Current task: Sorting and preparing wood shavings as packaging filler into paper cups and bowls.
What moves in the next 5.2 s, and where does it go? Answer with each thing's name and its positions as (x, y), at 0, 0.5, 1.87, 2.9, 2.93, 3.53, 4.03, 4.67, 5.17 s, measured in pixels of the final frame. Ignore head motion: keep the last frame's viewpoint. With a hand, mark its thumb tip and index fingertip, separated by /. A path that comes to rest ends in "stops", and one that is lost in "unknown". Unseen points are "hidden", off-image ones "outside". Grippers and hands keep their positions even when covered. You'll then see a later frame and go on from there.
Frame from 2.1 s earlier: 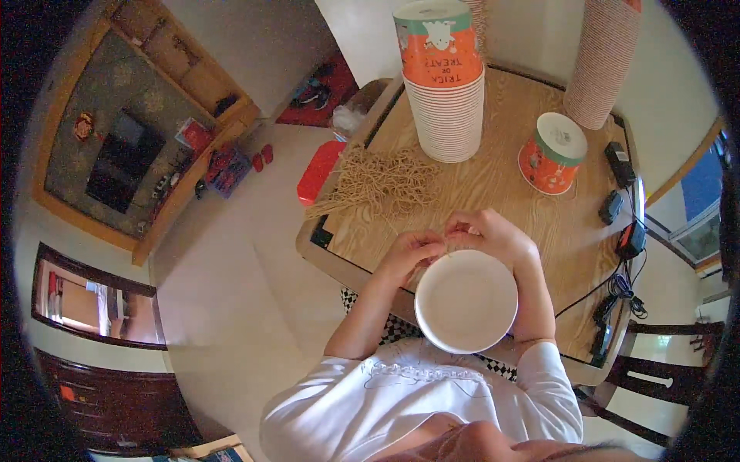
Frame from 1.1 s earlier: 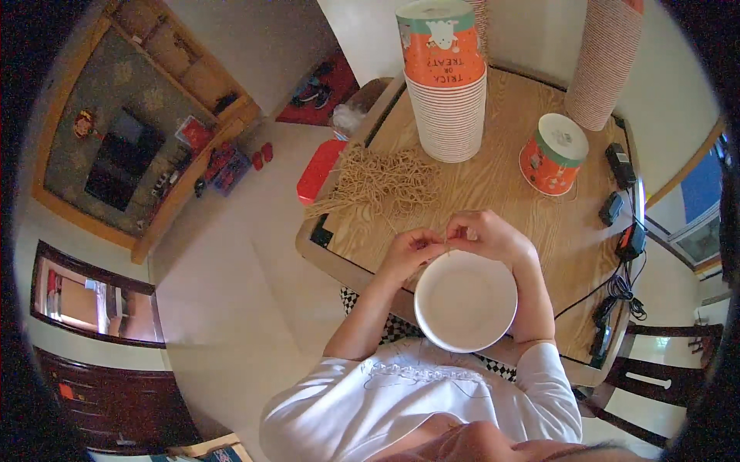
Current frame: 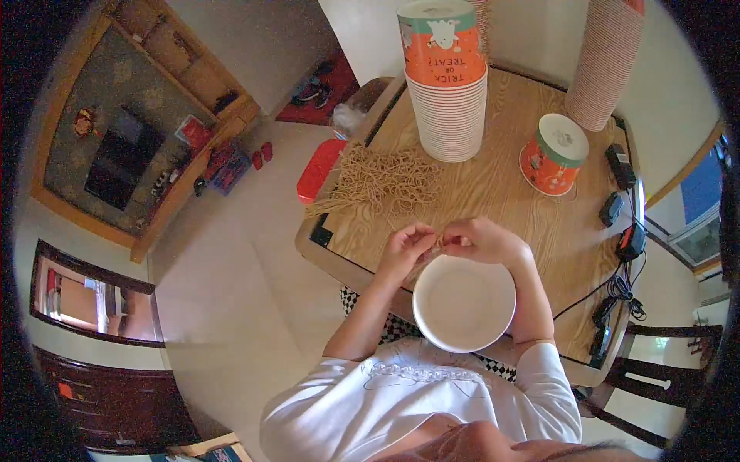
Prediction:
left hand: (433, 236)/(434, 234) (446, 255)/(444, 246) (434, 248)/(436, 242) (431, 239)/(432, 236) (431, 238)/(432, 236) (427, 235)/(427, 238) (432, 238)/(434, 231) (439, 249)/(437, 242) (439, 252)/(438, 246)

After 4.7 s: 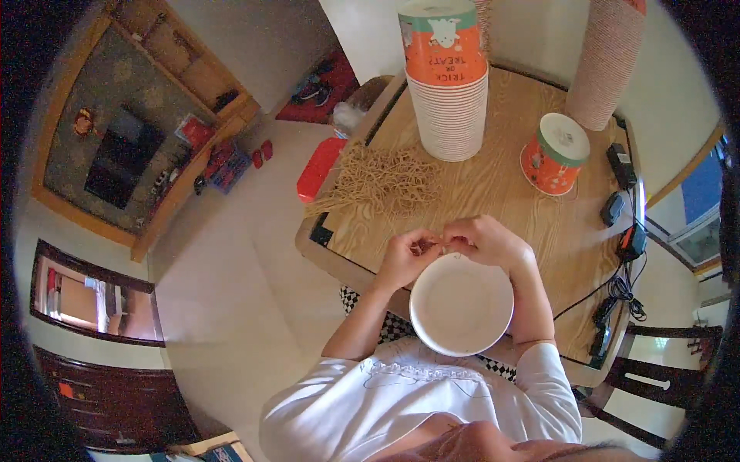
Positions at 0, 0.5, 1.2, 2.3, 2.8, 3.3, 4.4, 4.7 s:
orange paper bucket with white interior: (461, 305) (461, 305) (466, 303) (483, 300) (482, 302) (478, 304) (475, 304) (472, 306)
short piece of brown twine: (443, 244) (445, 246) (446, 242) (463, 235) (465, 240) (464, 237) (460, 241) (459, 240)
left hand: (439, 249)/(438, 242) (439, 252)/(439, 246) (433, 241)/(435, 239) (453, 235)/(456, 233) (456, 236)/(455, 234) (450, 231)/(449, 232) (458, 230)/(456, 231) (458, 231)/(456, 231)
right hand: (453, 246)/(453, 243) (453, 248)/(452, 244) (456, 239)/(450, 234) (464, 234)/(464, 231) (468, 242)/(467, 241) (470, 245)/(471, 235) (464, 247)/(464, 238) (459, 256)/(460, 247)

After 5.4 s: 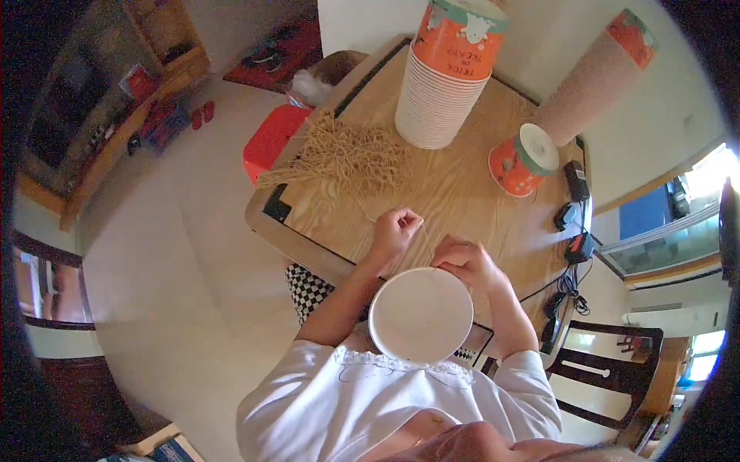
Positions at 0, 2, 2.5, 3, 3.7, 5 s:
orange paper bucket with white interior: (421, 315) (426, 259) stops
short piece of brown twine: (427, 239) (412, 226) (418, 220) (390, 233) (429, 224) (455, 214)
left hand: (420, 221)/(418, 222) (404, 226)/(403, 220) (404, 212)/(404, 210) (379, 211)/(383, 205) (422, 226)/(416, 225) (445, 214)/(439, 213)

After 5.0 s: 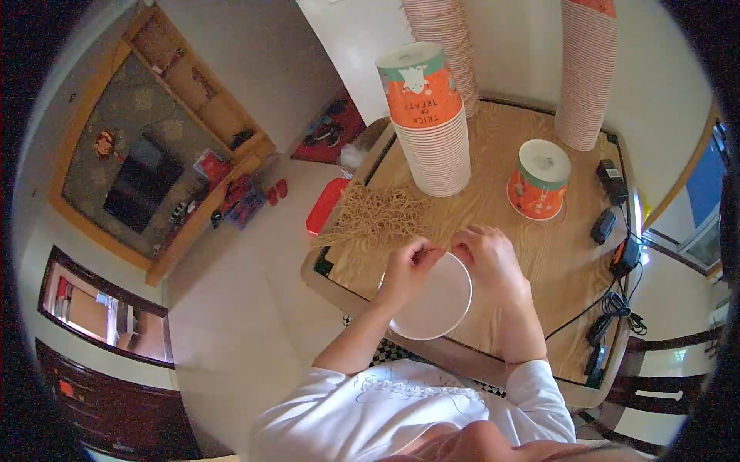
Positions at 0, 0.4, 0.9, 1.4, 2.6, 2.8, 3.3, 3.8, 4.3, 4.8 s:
orange paper bucket with white interior: (429, 296) (429, 296) (429, 296) (429, 296) (429, 296) (429, 296) (429, 296) (422, 298) (449, 320) (448, 322)
short piece of brown twine: (447, 251) (442, 249) (446, 252) (444, 250) (455, 254) (455, 255) (455, 256) (446, 254) (438, 268) (440, 270)
left hand: (440, 253)/(436, 253) (437, 249)/(435, 250) (437, 250)/(435, 250) (445, 254)/(443, 252) (443, 273)/(441, 273) (444, 272)/(442, 271) (449, 267)/(449, 263) (441, 260)/(439, 248) (435, 269)/(436, 267) (435, 272)/(436, 273)
right hand: (456, 252)/(458, 248) (453, 250)/(458, 241) (458, 253)/(462, 235) (459, 255)/(458, 249) (469, 253)/(471, 252) (466, 256)/(467, 256) (466, 263)/(462, 258) (460, 261)/(460, 257) (445, 263)/(449, 262) (442, 261)/(434, 253)

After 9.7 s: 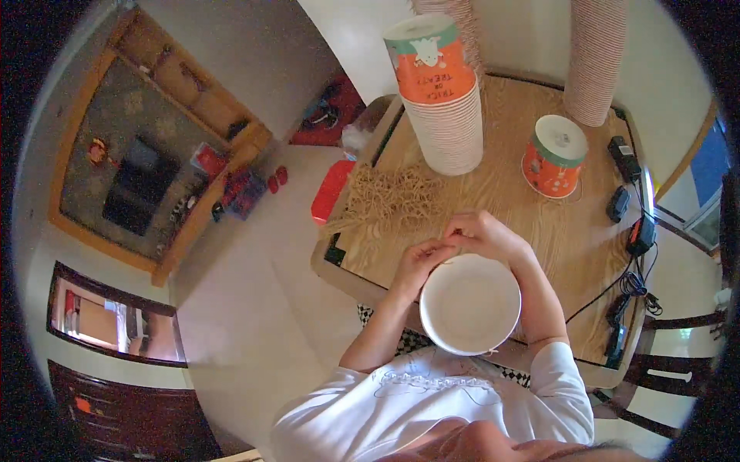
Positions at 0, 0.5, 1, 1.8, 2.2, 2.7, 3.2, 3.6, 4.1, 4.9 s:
left hand: (450, 249)/(455, 246) (454, 251)/(456, 249) (447, 247)/(451, 245) (437, 260)/(440, 259) (445, 267)/(450, 259) (443, 258)/(443, 257) (436, 246)/(440, 251) (437, 246)/(442, 250) (444, 250)/(448, 251) (439, 248)/(443, 247)

